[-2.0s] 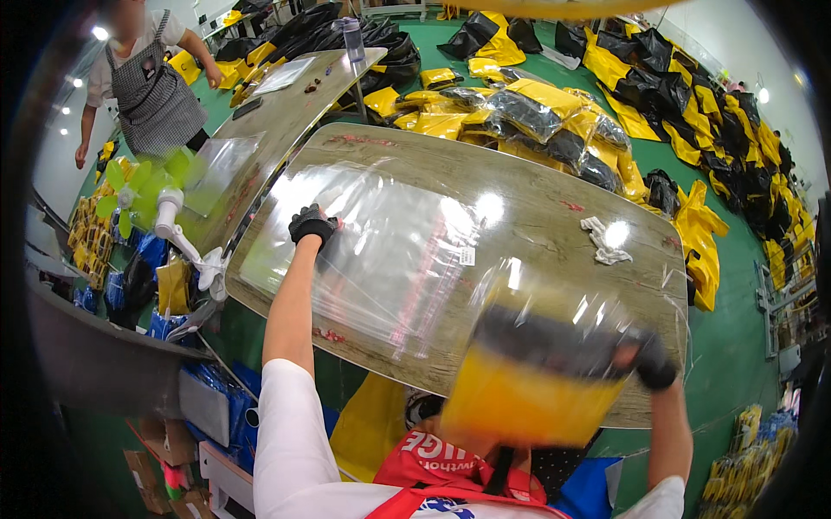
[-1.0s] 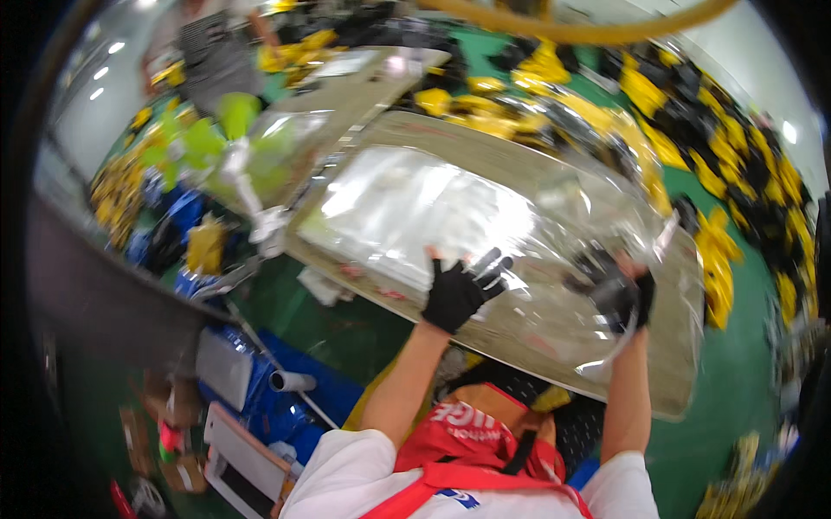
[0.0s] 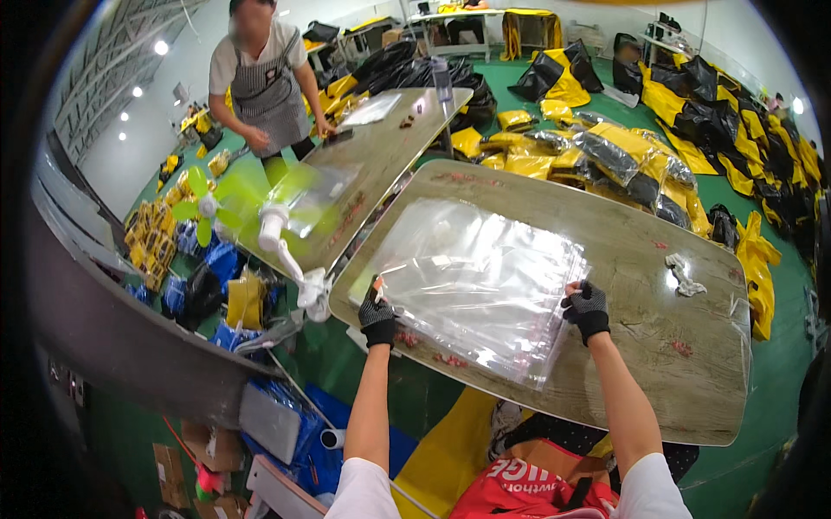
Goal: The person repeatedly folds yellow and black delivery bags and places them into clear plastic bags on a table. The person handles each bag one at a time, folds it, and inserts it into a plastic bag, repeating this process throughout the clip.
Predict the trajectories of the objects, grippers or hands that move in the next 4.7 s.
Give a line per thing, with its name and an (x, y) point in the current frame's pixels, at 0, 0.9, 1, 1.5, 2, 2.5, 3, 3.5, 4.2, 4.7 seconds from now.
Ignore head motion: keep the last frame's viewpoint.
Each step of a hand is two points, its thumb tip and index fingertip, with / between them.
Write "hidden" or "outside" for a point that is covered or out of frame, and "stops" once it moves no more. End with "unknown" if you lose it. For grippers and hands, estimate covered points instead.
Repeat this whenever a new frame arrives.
yellow and black delivery bag: (757, 269) (757, 269) (757, 269) (757, 269) (757, 269) (757, 269) (757, 269) (757, 269) (757, 269) (773, 278)
left hand: (382, 298)/(379, 279) (447, 343)/(425, 327) (445, 352)/(429, 339) (475, 358)/(473, 360) (523, 424)/(517, 420) (650, 426)/(673, 401) (722, 370)/(730, 345) (706, 370)/(714, 344) (759, 351)/(742, 356) (765, 323)/(760, 319)
right hand: (566, 287)/(566, 289) (696, 397)/(713, 390) (729, 421)/(743, 423) (735, 400)/(735, 410) (694, 413)/(708, 394) (675, 363)/(681, 339) (683, 462)/(682, 465) outside (764, 459)/(756, 468) (802, 383)/(797, 386)

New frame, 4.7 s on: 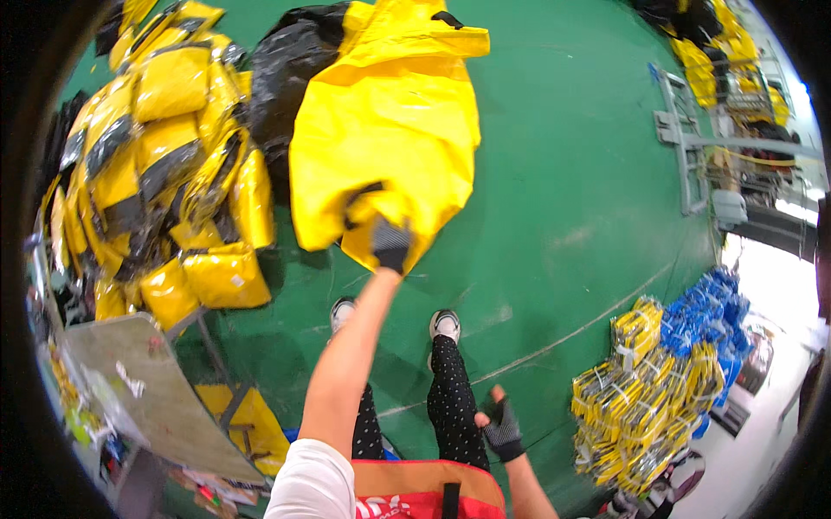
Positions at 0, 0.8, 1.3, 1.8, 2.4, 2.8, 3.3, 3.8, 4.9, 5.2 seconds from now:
yellow and black delivery bag: (386, 136) outside outside hidden hidden outside (390, 428) (400, 452) (402, 401) (402, 401)
yellow and black delivery bag: (292, 78) (292, 78) (292, 78) (292, 78) (292, 78) (292, 78) (292, 78) (292, 78) (292, 78) (411, 93)
left hand: (402, 225)/(389, 215) (581, 513)/(584, 494) outside outside outside (437, 482)/(414, 491) (451, 428)/(431, 432) (468, 424)/(455, 431) (395, 421)/(379, 424) (399, 305)/(367, 300)
right hand: (479, 417)/(495, 391) outside/(510, 500) outside unknown

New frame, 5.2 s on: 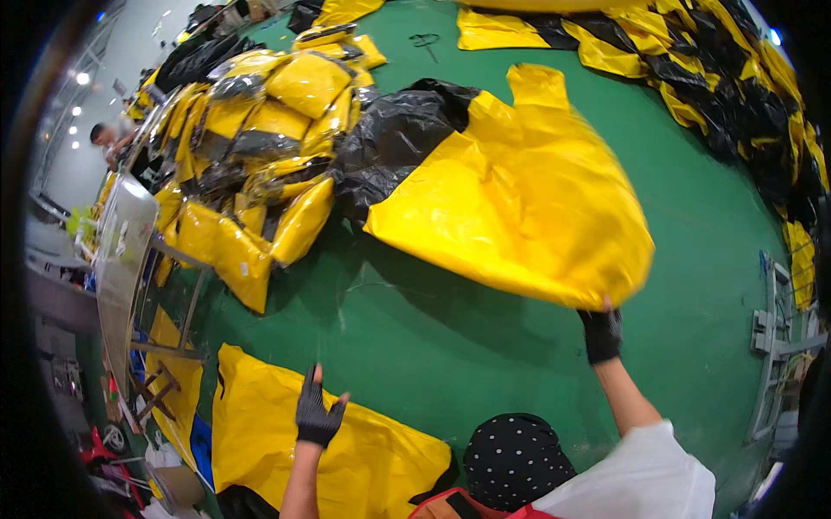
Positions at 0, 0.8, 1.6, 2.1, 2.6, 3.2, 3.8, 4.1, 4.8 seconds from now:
yellow and black delivery bag: (500, 195) (564, 226) (423, 319) (410, 354) (405, 377) (408, 366) (431, 344) (437, 344) (411, 356)
left hand: (349, 401)/(321, 368) (515, 359)/(522, 364) (389, 428)/(356, 404) (302, 433)/(298, 422) (378, 471)/(361, 442) (428, 471)/(402, 440) (491, 453)/(493, 431) (424, 405)/(410, 375) (460, 314)/(448, 277)
right hand: (599, 302)/(592, 290) (574, 381)/(570, 368) (442, 347)/(430, 315) (412, 323)/(402, 297) (452, 240)/(439, 209) (493, 326)/(472, 306) (456, 247)/(450, 231) (563, 377)/(548, 356) (578, 233)/(562, 215)

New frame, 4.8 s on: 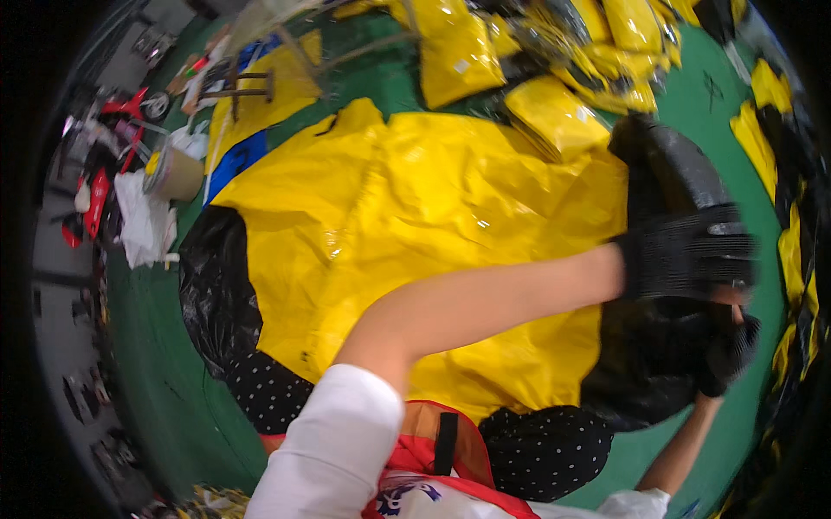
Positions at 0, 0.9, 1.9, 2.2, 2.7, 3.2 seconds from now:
yellow and black delivery bag: (279, 247) (279, 247) (279, 247) (279, 247) (256, 266) (142, 280)
yellow and black delivery bag: (526, 266) (173, 178) (247, 261) (283, 265) (283, 260) (186, 263)
left hand: (624, 285)/(647, 254) (111, 215)/(115, 199) (204, 260)/(193, 239) (234, 281)/(227, 262) (237, 339)/(232, 343) (128, 321)/(127, 319)

